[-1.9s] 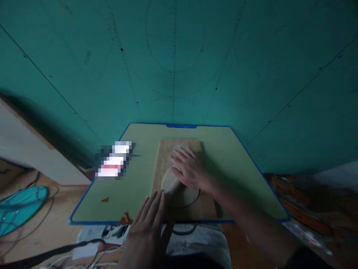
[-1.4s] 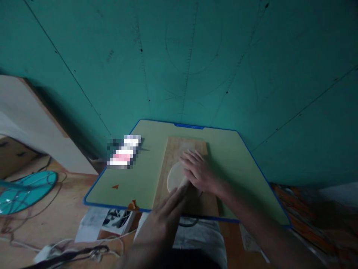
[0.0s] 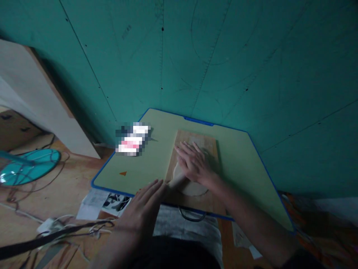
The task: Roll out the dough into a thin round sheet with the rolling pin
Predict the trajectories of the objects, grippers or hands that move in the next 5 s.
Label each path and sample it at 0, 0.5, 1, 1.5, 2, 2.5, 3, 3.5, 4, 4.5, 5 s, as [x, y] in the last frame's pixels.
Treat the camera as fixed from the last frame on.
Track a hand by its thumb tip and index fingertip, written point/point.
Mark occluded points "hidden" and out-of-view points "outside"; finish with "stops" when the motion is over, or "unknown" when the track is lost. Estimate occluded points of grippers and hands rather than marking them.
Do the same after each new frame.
wooden rolling pin: [178, 180] [183, 186] [222, 150] [231, 165] [189, 182] [189, 165] [189, 175] [189, 161] [189, 172] [188, 159] [188, 170]
left hand: [155, 202]/[169, 185] [186, 220]/[202, 217] [198, 180]/[196, 166] [200, 182]/[201, 165] [188, 183]/[185, 164] [184, 151]/[180, 144] [189, 174]/[184, 160] [186, 149]/[183, 146] [190, 168]/[187, 155] [187, 150]/[182, 142] [191, 169]/[186, 152]
right hand: [178, 157]/[174, 147] [180, 176]/[179, 156] [227, 160]/[225, 159] [239, 175]/[235, 175] [191, 181]/[195, 167] [199, 146]/[198, 142] [196, 164]/[198, 153] [200, 141]/[196, 140] [196, 161]/[195, 154] [195, 145]/[194, 142] [194, 163]/[196, 153]

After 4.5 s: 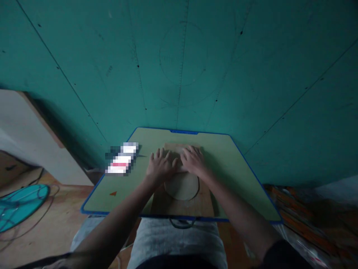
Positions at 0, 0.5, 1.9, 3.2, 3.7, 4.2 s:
wooden rolling pin: [178, 169] [178, 179] [180, 168] [183, 168] [189, 186] [183, 177]
left hand: [175, 161]/[170, 154] [180, 178]/[174, 163] [180, 160]/[174, 153] [182, 164]/[179, 158] [186, 199]/[182, 178] [190, 189]/[189, 167]
right hand: [182, 155]/[182, 153] [183, 172]/[184, 162] [183, 161]/[185, 152] [191, 158]/[189, 148] [204, 189]/[199, 172] [186, 158]/[185, 152]

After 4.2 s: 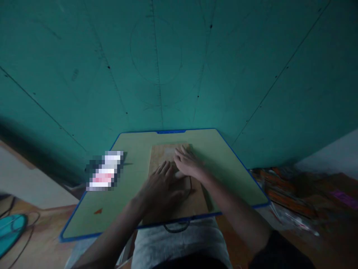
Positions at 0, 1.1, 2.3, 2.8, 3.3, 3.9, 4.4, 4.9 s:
wooden rolling pin: [175, 177] [170, 181] [181, 194] [171, 182] [172, 181] [172, 181] [171, 181] [171, 187]
left hand: [183, 189]/[179, 167] [172, 179]/[164, 166] [171, 205]/[173, 190] [84, 166]/[89, 172] [93, 161]/[91, 164] [91, 164]/[91, 167] unknown
right hand: [176, 158]/[175, 152] [175, 166]/[174, 156] [192, 197]/[186, 181] [182, 176]/[179, 167] [183, 175]/[180, 167] [183, 175]/[180, 168] [182, 175]/[180, 168] [179, 188]/[180, 173]

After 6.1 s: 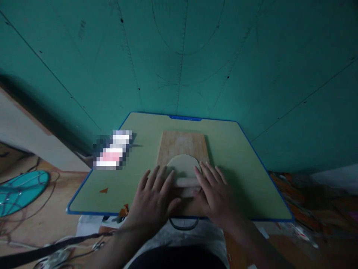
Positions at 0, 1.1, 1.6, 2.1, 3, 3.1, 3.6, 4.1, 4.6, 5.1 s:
wooden rolling pin: [182, 182] [183, 180] [189, 157] [194, 158] [188, 181] [183, 179] [179, 158] [177, 189] [177, 171] [180, 172]
left hand: [179, 195]/[174, 173] [171, 192]/[170, 170] [178, 150]/[177, 149] [183, 147]/[181, 147] [168, 197]/[169, 176] [166, 191]/[165, 170] [174, 147]/[167, 135] [177, 214]/[173, 185] [182, 176]/[171, 159] [182, 179]/[178, 161]
right hand: [193, 189]/[193, 167] [195, 191]/[194, 169] [203, 147]/[201, 140] [215, 151]/[209, 145] [209, 186]/[206, 171] [204, 179]/[202, 166] [188, 145]/[189, 134] [198, 199]/[196, 175] [189, 168]/[190, 154] [188, 173]/[191, 157]

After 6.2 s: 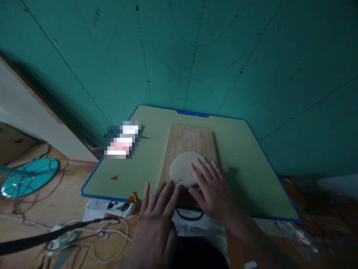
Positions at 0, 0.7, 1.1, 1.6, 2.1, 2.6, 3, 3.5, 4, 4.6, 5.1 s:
wooden rolling pin: [180, 189] [174, 176] [169, 177] [179, 181] [185, 178] [188, 177] [186, 160] [185, 172] [185, 157] [191, 189] [189, 178]
left hand: [168, 220]/[183, 188] [171, 199]/[181, 183] [161, 199]/[173, 183] [172, 203]/[179, 184] [182, 180]/[182, 170] [177, 183]/[183, 170] [186, 146]/[185, 141] [195, 173]/[190, 162] [188, 147]/[179, 136] [178, 207]/[179, 185] [179, 184]/[179, 166]
right hand: [188, 187]/[188, 165] [170, 158]/[165, 148] [158, 153]/[154, 144] [177, 164]/[172, 154] [202, 186]/[197, 171] [206, 188]/[200, 175] [197, 149]/[196, 140] [197, 170]/[197, 154] [197, 150]/[197, 141] [204, 211]/[208, 184] [202, 189]/[203, 167]

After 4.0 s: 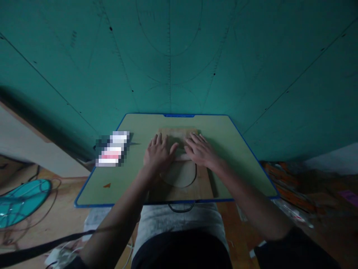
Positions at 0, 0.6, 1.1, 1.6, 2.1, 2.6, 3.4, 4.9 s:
wooden rolling pin: [176, 157] [182, 185] [180, 176] [179, 161] [186, 162] [179, 160] stops
left hand: [176, 147]/[167, 138] [171, 204]/[170, 183] [171, 183]/[169, 166] [170, 153]/[167, 149] [173, 157]/[174, 153] [197, 160]/[197, 163] [191, 176]/[196, 180] [133, 168]/[133, 172]
right hand: [185, 149]/[185, 141] [196, 203]/[195, 177] [192, 184]/[192, 164] [202, 147]/[197, 144] [232, 142]/[224, 144] [220, 140]/[208, 142] [244, 157]/[222, 160] [221, 162]/[213, 166]

